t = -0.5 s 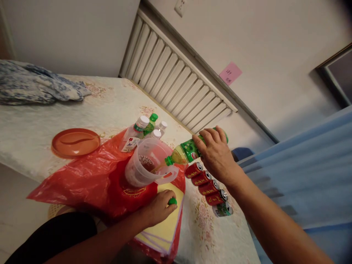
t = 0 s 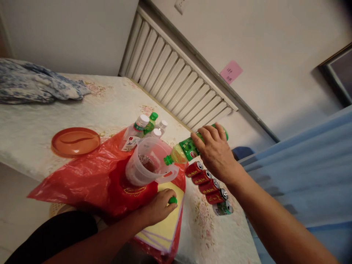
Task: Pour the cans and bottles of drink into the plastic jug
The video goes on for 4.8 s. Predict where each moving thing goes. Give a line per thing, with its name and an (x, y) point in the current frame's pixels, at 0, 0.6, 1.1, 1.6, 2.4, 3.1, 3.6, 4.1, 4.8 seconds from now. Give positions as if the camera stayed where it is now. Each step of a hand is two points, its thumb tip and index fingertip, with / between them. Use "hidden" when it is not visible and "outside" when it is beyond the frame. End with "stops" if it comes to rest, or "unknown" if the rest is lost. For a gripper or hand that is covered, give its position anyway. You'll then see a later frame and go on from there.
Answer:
green tea bottle: (195, 147) (191, 159) (193, 201) (188, 203) (189, 205) stops
green bottle cap: (173, 200) (173, 199) (174, 191) (175, 192) (175, 193) (176, 194) (178, 193) (179, 193) (178, 190)
left hand: (174, 204)/(175, 203) (171, 203)/(178, 199) (172, 198)/(176, 191) (173, 197)/(176, 191) (174, 197)/(175, 193) (174, 198)/(178, 195) (176, 197)/(183, 191) (176, 196)/(184, 191) (177, 195)/(183, 186)
right hand: (198, 143)/(190, 136) (196, 165)/(193, 149) (197, 211)/(194, 196) (192, 212)/(190, 198) (193, 215)/(190, 201) (193, 218)/(190, 204) (189, 217)/(187, 206) (188, 218)/(186, 205) (186, 216)/(185, 205)

